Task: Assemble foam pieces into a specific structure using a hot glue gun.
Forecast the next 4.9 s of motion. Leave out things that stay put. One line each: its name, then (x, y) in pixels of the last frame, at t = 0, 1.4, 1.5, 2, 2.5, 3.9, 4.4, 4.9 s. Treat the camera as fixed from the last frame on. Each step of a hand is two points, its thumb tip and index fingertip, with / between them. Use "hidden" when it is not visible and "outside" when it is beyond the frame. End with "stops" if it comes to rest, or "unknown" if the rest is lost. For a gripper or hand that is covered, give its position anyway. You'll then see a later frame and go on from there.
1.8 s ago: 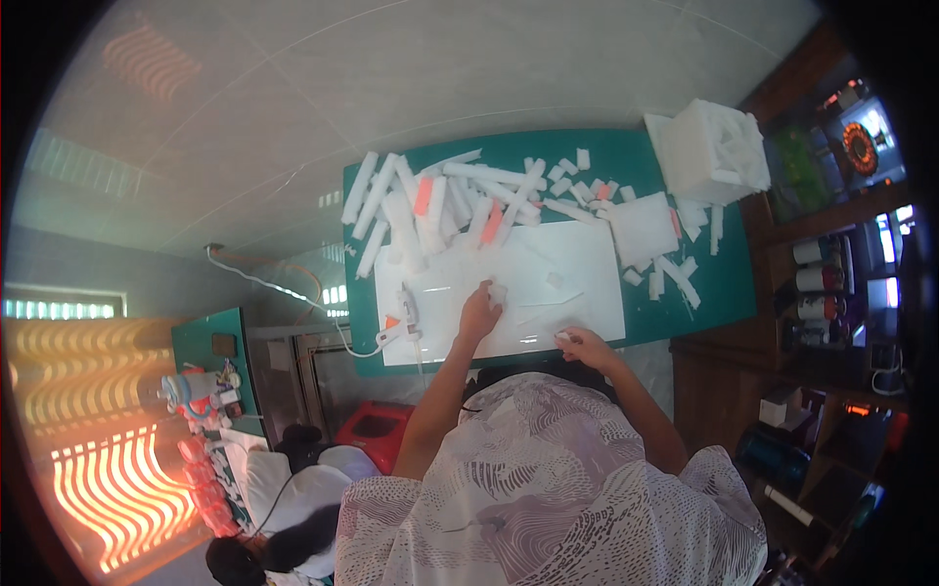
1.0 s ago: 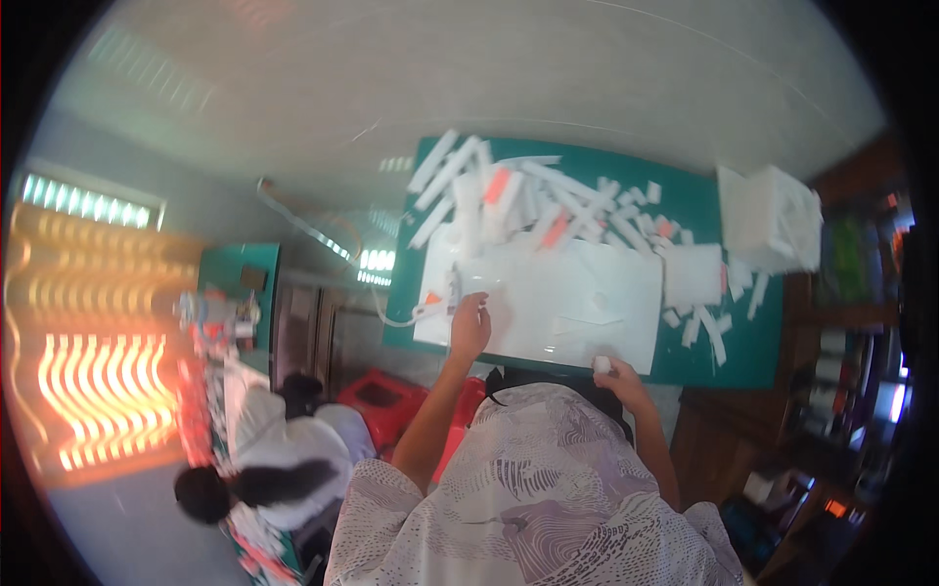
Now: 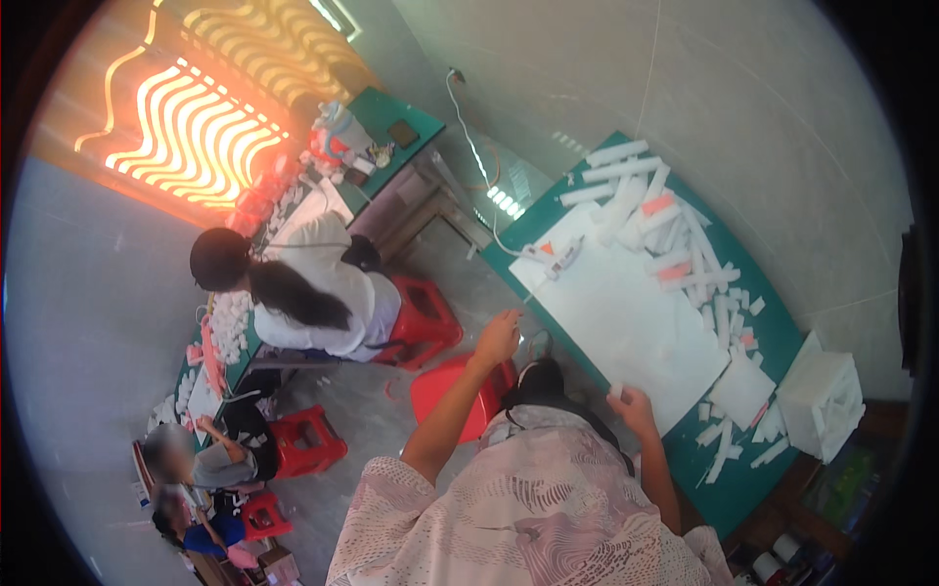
white hot glue gun: (562, 261) (555, 276) (555, 284) (571, 292) (576, 295) (585, 300) stops
small white foam block: (616, 390) (602, 273) (601, 272) (605, 274) (610, 277) stops
left hand: (514, 331)/(519, 315) (548, 297)/(542, 275) (546, 303)/(542, 283) (536, 309)/(556, 288) (538, 312)/(559, 290) (543, 309)/(567, 292) (536, 308)/(558, 296) (543, 300)/(563, 288)
right hand: (610, 400)/(612, 397) (592, 284)/(598, 264) (594, 282)/(600, 262) (605, 285)/(613, 271) (610, 291)/(618, 278) (617, 296)/(627, 285) stops

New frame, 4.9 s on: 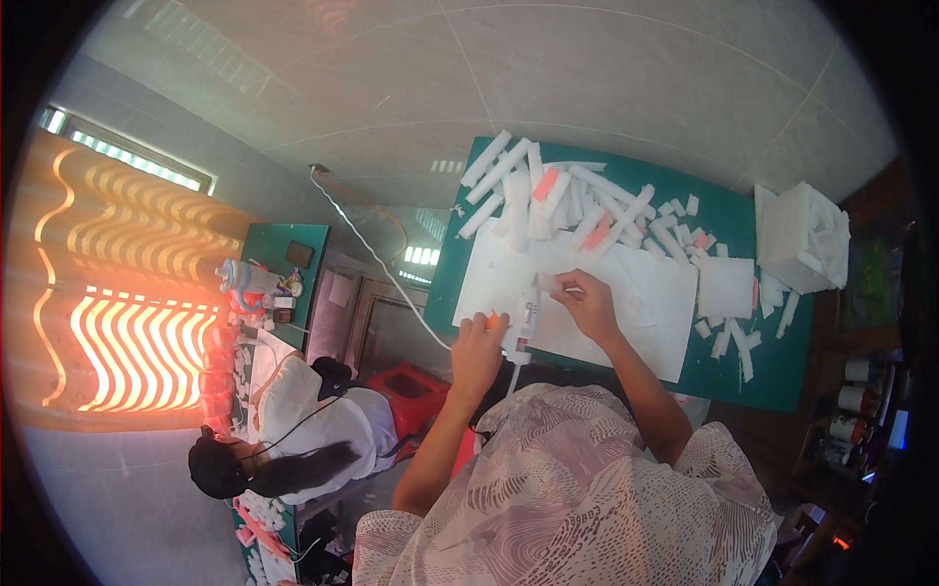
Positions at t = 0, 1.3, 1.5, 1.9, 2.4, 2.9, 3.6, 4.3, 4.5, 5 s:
white hot glue gun: (525, 321) (530, 323) (523, 325) (525, 322) (533, 314) (544, 312) (545, 300) (501, 301) (504, 298) (506, 294)
small white foam block: (546, 283) (554, 289) (550, 292) (553, 286) (566, 285) (574, 283) (581, 280) (634, 318) (640, 335) (637, 333)
left hand: (492, 340)/(502, 319) (490, 349)/(507, 321) (487, 350)/(504, 322) (490, 345)/(506, 319) (495, 341)/(512, 314) (507, 333)/(525, 310) (511, 318)/(524, 302) (476, 318)/(485, 302) (476, 315)/(485, 299) (487, 315)/(492, 291)
right hand: (556, 298)/(558, 282) (565, 294)/(559, 289) (562, 296)/(556, 292) (563, 288)/(559, 287) (574, 288)/(569, 287) (585, 285)/(579, 286) (590, 286)/(585, 281) (635, 329)/(639, 313) (643, 344)/(647, 327) (641, 349)/(641, 329)

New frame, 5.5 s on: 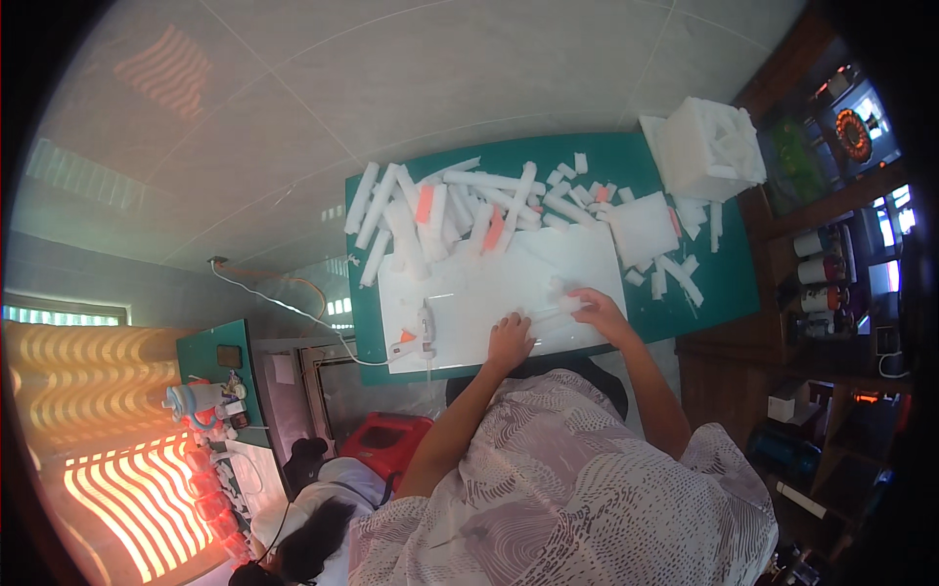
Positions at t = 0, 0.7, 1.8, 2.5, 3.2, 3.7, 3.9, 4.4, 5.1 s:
long white foam strip: (547, 319) (545, 314) (549, 313) (539, 309) (537, 317) (528, 326) (526, 329) (518, 338) (508, 346)
small white foam block: (569, 303) (553, 295) (568, 292) (553, 304) (549, 309) (539, 321) (538, 323) (532, 333) (523, 339)
left hand: (533, 343)/(527, 323) (532, 333)/(532, 316) (543, 349)/(537, 334) (526, 331)/(525, 313) (522, 331)/(519, 315) (516, 337)/(508, 321) (516, 340)/(509, 324) (511, 347)/(502, 332) (504, 354)/(493, 334)
right hand: (578, 318)/(570, 296) (563, 299)/(557, 283) (578, 302)/(574, 285) (561, 321)/(550, 293) (560, 323)/(544, 295) (551, 337)/(532, 311) (543, 343)/(529, 314) (534, 349)/(521, 327) (523, 355)/(508, 335)

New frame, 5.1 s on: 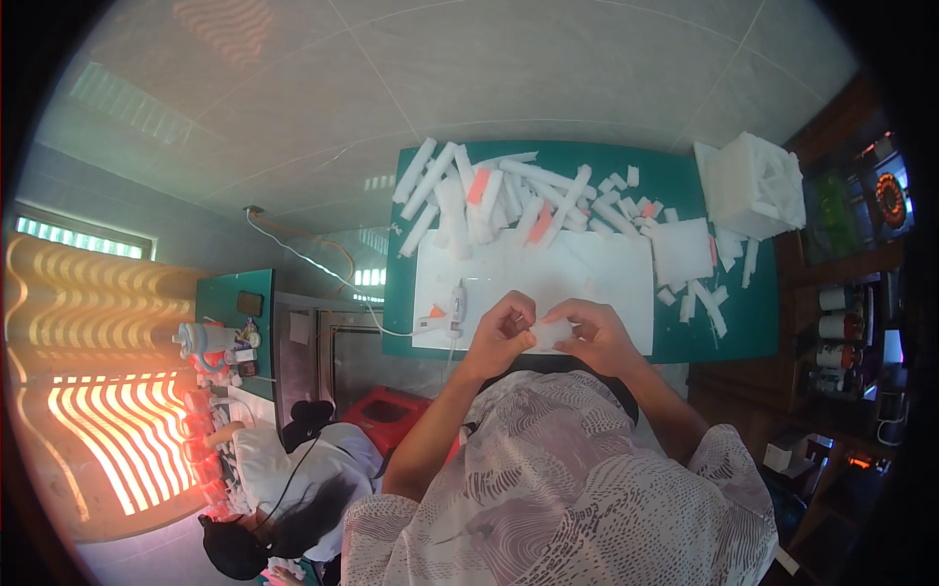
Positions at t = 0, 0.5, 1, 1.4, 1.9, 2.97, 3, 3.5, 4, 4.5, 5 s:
white hot glue gun: (456, 306) (456, 306) (456, 306) (456, 306) (456, 306) (456, 306) (456, 306) (460, 306) (419, 296) (463, 307) (482, 331)
long white foam strip: (546, 333) (544, 321) (576, 275) (584, 278) (569, 302) (514, 312) stops
small white foam block: (555, 333) (549, 325) (540, 319) (522, 317) (514, 333) (488, 337) (487, 335) (499, 341) stops
small white foam block: (594, 267) hidden hidden hidden hidden (594, 287) (594, 286) (567, 289) (557, 284) (539, 282) (514, 290)
left hand: (538, 342)/(529, 321) (530, 331)/(517, 320) (538, 338)/(519, 311) (533, 338)/(508, 296) (526, 353)/(508, 307) (492, 344)/(478, 335) (486, 342)/(474, 332) (438, 331)/(435, 310) (419, 328)/(413, 307) (463, 323)/(453, 307) (475, 352)/(464, 335)
right hand: (555, 346)/(545, 324) (554, 340)/(544, 314) (557, 337)/(548, 313) (552, 339)/(548, 298) (590, 306)/(598, 261) (589, 297)/(597, 283) (589, 296)/(596, 283) (575, 292)/(565, 285) (567, 286)/(556, 272) (545, 284)/(538, 270) (520, 290)/(510, 282)

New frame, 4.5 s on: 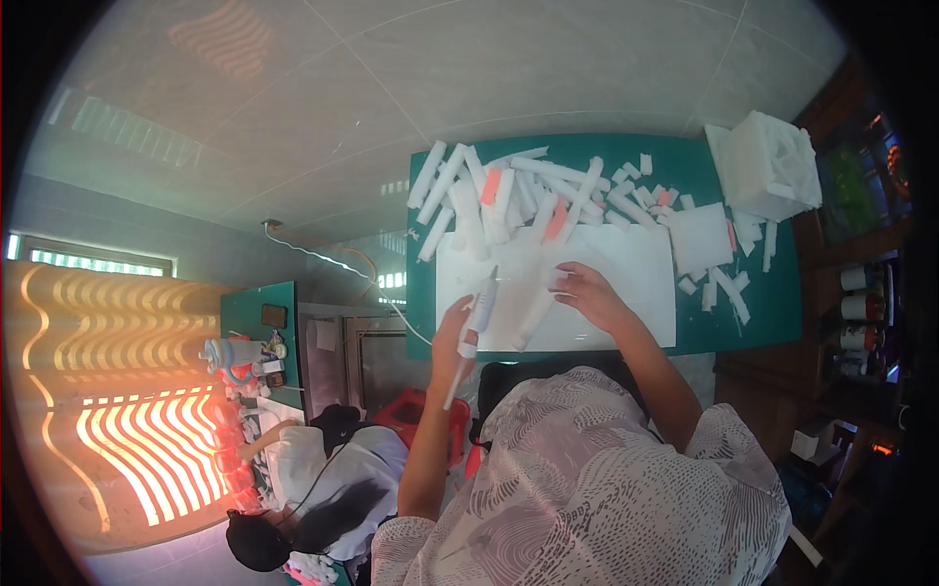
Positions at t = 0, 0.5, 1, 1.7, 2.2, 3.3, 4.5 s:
white hot glue gun: (478, 312) (497, 336) (492, 346) (492, 338) (478, 303) stops
long white foam strip: (536, 315) (536, 315) (536, 315) (536, 315) (536, 315) (545, 296) (546, 298)
small white foam block: (556, 280) (531, 290) (529, 292) (547, 285) (580, 287) (570, 283) (567, 286)
left hand: (483, 326)/(471, 310) (496, 354)/(484, 338) (494, 357)/(481, 348) (493, 356)/(485, 339) (464, 326)/(465, 306) (552, 309)/(549, 292) (554, 308)/(551, 290)
right hand: (562, 282)/(555, 268) (537, 290)/(527, 282) (533, 294)/(523, 283) (554, 285)/(545, 277) (582, 295)/(583, 278) (572, 291)/(570, 279) (566, 292)/(568, 280)

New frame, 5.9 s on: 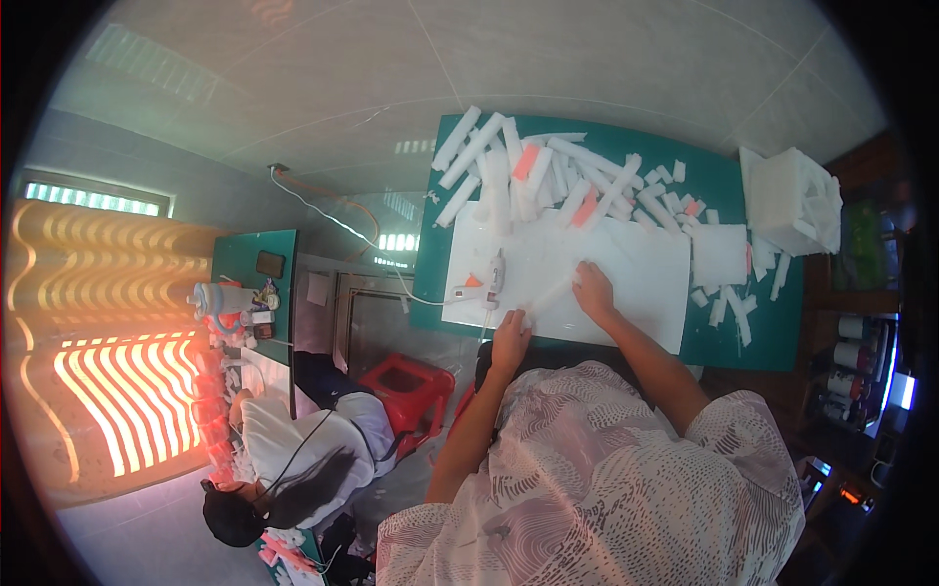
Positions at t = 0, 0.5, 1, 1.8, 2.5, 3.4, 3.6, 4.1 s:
long white foam strip: (552, 296) (550, 293) (548, 282) (540, 282) (539, 288) (577, 271) (584, 285) (577, 291)
small white foam block: (525, 316) (526, 312) (520, 302) (522, 305) (518, 305) (570, 238) (573, 246) (564, 250)
small white foam block: (577, 274) (575, 272) (574, 266) (564, 262) (564, 265) (587, 307) (594, 324) (587, 330)
left hand: (528, 329)/(523, 313) (528, 328)/(523, 313) (524, 315)/(516, 295) (530, 310)/(518, 296) (513, 301)/(511, 297) (471, 293)/(474, 279) (473, 298)/(475, 282) (493, 314)/(498, 302)
right hand: (576, 283)/(580, 272) (576, 281)/(578, 270) (603, 296)/(614, 269) (548, 301)/(537, 281) (576, 304)/(562, 275) (587, 291)/(581, 279) (595, 304)/(592, 282) (583, 313)/(577, 291)

